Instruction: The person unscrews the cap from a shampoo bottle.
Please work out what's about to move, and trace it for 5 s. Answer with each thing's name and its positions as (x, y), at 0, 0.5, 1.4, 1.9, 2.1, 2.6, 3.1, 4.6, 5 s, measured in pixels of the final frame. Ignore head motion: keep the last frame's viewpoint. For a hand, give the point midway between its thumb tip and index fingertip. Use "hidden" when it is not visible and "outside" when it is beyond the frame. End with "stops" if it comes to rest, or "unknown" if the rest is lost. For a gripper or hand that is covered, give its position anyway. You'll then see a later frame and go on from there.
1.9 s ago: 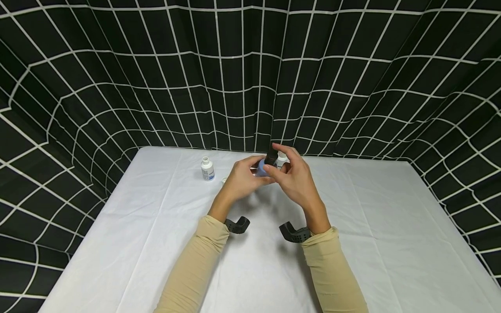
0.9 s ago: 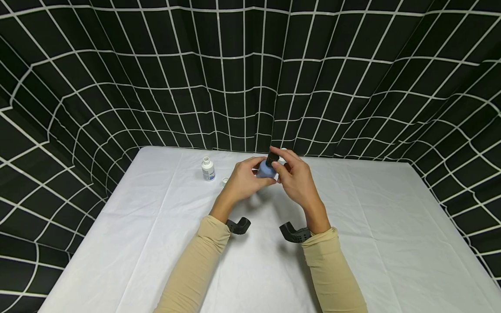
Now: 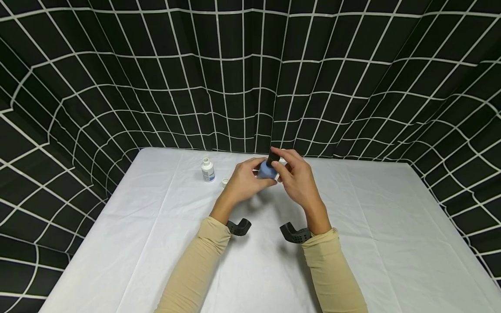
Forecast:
blue shampoo bottle: (266, 170) (268, 172) (263, 165) (246, 154) (239, 153) (219, 159) (210, 168) (217, 186) (217, 187)
black screw cap: (273, 157) (277, 158) (281, 154) (271, 160) (265, 163) (250, 173) (237, 183) (229, 195) (230, 195)
left hand: (279, 172) (281, 172) (274, 166) (256, 154) (248, 152) (228, 158) (219, 168) (224, 187) (224, 189)
right hand: (276, 156) (279, 156) (281, 153) (276, 160) (268, 163) (253, 174) (239, 183) (234, 198) (233, 198)

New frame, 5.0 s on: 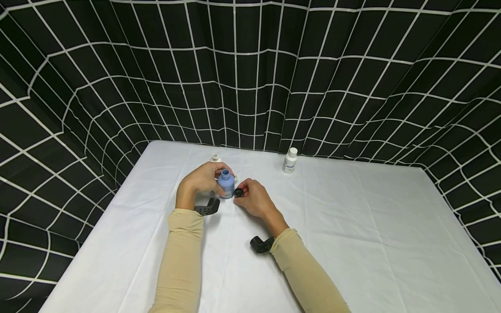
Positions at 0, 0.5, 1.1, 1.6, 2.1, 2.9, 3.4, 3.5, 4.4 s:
left hand: (233, 186) (234, 186) (237, 182) (239, 162) (256, 148) (291, 151) (294, 155) (295, 155) (299, 164)
right hand: (242, 195) (242, 196) (243, 195) (263, 180) (283, 162) (301, 147) (301, 145) (300, 146) (296, 156)

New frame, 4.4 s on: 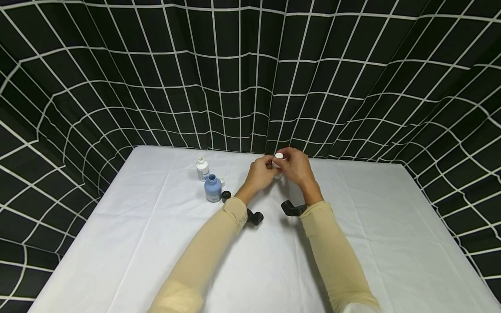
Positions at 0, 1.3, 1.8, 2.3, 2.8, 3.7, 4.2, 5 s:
small white bottle: (277, 169) (271, 171) (269, 169) (269, 167) (269, 169) (265, 170) stops
right hand: (281, 156) (277, 160) (277, 157) (273, 155) (273, 159) (271, 154) stops

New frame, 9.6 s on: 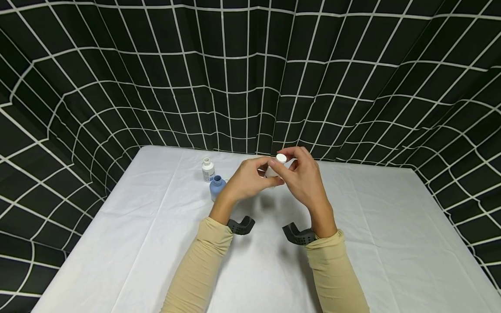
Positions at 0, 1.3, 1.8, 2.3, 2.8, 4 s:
small white bottle: (272, 171) (272, 171) (273, 166) (280, 156) (299, 148) (304, 166)
white screw cap: (281, 158) (282, 157) (291, 158) (298, 155) (323, 156) (314, 179)
left hand: (287, 175) (287, 173) (286, 168) (290, 155) (308, 148) (310, 166)
right hand: (279, 159) (284, 159) (296, 156) (307, 154) (328, 154) (319, 180)

